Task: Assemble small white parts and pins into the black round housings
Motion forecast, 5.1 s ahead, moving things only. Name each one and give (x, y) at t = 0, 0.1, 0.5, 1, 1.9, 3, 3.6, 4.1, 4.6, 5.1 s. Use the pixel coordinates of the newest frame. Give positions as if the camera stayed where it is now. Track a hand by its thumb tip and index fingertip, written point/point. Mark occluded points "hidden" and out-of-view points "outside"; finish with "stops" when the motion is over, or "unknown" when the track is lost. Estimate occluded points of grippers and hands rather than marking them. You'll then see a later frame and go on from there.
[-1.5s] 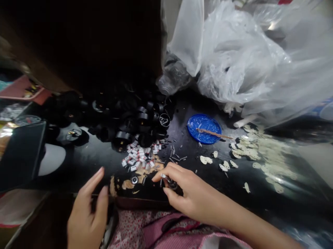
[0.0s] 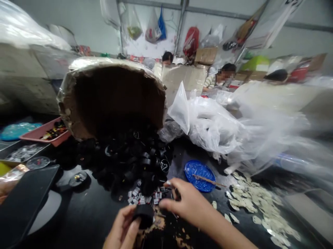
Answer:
black round housing: hidden (134, 205) (141, 190) (145, 201) (155, 226) (154, 216) (164, 222) (172, 226) (174, 226) (175, 223)
black round housing: hidden hidden (155, 187) (146, 187) stops
small dark-handled metal tool: (173, 190) (173, 182) (161, 179) (172, 189) (179, 221) (182, 212) (193, 215) (211, 183) (205, 180) (214, 189)
small white cylinder with red band: hidden hidden hidden hidden hidden (169, 214) (175, 217) (203, 184) (199, 182) (199, 189)
right hand: (161, 207)/(164, 194) (166, 189)/(171, 185) (160, 181)/(157, 183) (170, 192)/(166, 193) (168, 225)/(170, 223) (176, 215)/(178, 215) (179, 217)/(179, 216) (206, 186)/(207, 186) (200, 180)/(201, 180) (202, 188)/(205, 191)

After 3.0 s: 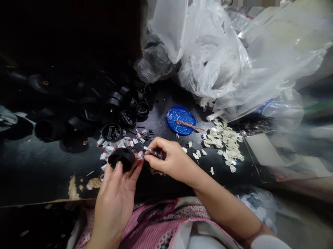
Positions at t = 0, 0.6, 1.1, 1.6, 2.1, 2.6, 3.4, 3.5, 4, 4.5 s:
black round housing: (121, 159) (135, 162) (144, 164) (146, 164) (146, 162) (149, 162) (142, 186) (136, 185) (108, 166) (123, 162)
small dark-handled metal tool: (155, 153) (166, 155) (190, 127) (184, 125) (193, 131) (181, 150) (168, 170) (163, 168) (133, 147) (152, 161)
small white cylinder with red band: (139, 156) (146, 158) (182, 128) (177, 127) (177, 132) (160, 152) hidden hidden hidden hidden
right hand: (147, 156)/(150, 156) (150, 158)/(151, 157) (184, 130)/(186, 130) (179, 125)/(180, 125) (181, 131)/(183, 133) (164, 151)/(165, 152) (151, 185)/(156, 185) (143, 175)/(146, 180) (133, 149)/(134, 147) (143, 162)/(141, 160)

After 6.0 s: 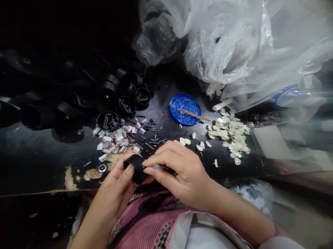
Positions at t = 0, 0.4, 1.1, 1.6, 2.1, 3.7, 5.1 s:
black round housing: (136, 168) (136, 167) (133, 168) (122, 157) (129, 152) (152, 155) (152, 157)
small dark-handled metal tool: (161, 167) (157, 168) (165, 170) (145, 136) (159, 150) (199, 133) (163, 167)
left hand: (135, 163)/(136, 154) (134, 162)/(135, 152) (134, 171)/(136, 163) (122, 156)/(121, 146) (130, 151)/(131, 145) (148, 159)/(139, 146) (151, 161)/(146, 151)
right hand: (147, 170)/(146, 167) (152, 169)/(146, 164) (155, 180)/(153, 180) (147, 136)/(146, 135) (149, 152)/(150, 153) (199, 134)/(191, 130) (163, 162)/(156, 162)

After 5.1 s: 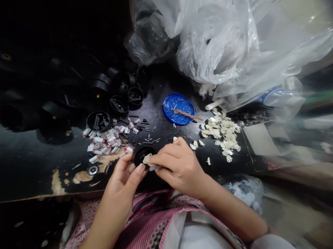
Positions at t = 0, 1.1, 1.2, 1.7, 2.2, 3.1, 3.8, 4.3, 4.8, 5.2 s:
black round housing: (98, 121) (98, 121) (98, 121) (130, 168) (99, 170) (96, 157) (109, 161) (127, 157) stops
small dark-handled metal tool: (156, 167) (137, 163) (138, 163) (150, 158) (128, 150) (136, 149) (145, 154) (187, 120) (178, 112) (186, 114)
small white cylinder with red band: hidden hidden hidden hidden hidden hidden (130, 153) (173, 119) (172, 113) (172, 116)
left hand: (143, 162)/(139, 151) (76, 168)/(66, 145) (92, 146)/(80, 123) (129, 181)/(120, 153) (96, 172)/(94, 161) (97, 157)/(99, 147) (107, 164)/(107, 153) (129, 160)/(125, 146) (131, 159)/(129, 146) (129, 154)/(128, 144)
right hand: (155, 162)/(148, 163) (136, 171)/(117, 164) (137, 171)/(120, 165) (133, 166)/(131, 158) (128, 151)/(131, 151) (127, 150)/(133, 149) (136, 154)/(128, 151) (173, 123)/(175, 123) (173, 113)/(175, 113) (175, 115)/(177, 117)

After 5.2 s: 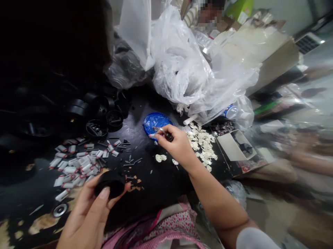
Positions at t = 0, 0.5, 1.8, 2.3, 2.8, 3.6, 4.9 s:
black round housing: (110, 185) (115, 184) (102, 190) (95, 181) (95, 189) (107, 205) (91, 209)
small dark-handled metal tool: (165, 134) (150, 165) (128, 148) (131, 172) (133, 181) (140, 187) (132, 189)
small white cylinder with red band: (152, 136) (125, 171) hidden hidden hidden hidden hidden
left hand: (108, 183)/(108, 170) (111, 183)/(116, 173) (97, 187)/(102, 177) (91, 181)/(98, 170) (93, 186)/(97, 177) (105, 195)/(111, 186) (92, 206)/(91, 193)
right hand: (155, 136)/(158, 137) (131, 168)/(134, 169) (125, 151)/(128, 153) (120, 178)/(117, 174) (118, 184)/(118, 182) (115, 205)/(119, 199) (131, 191)/(125, 192)

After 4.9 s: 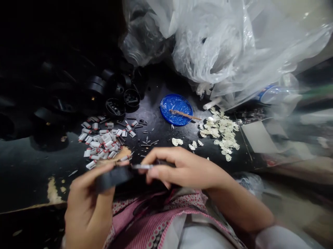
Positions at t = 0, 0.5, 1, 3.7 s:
black round housing: (114, 178) (117, 163) (115, 158) (135, 156)
small dark-handled metal tool: (150, 166) (145, 141) (145, 153) (197, 141)
left hand: (115, 176)/(113, 165) (115, 162)/(114, 152) (114, 158)/(118, 149) (132, 163)/(127, 148)
right hand: (149, 168)/(144, 168) (145, 141)/(146, 141) (136, 154)/(137, 152) (187, 140)/(184, 139)

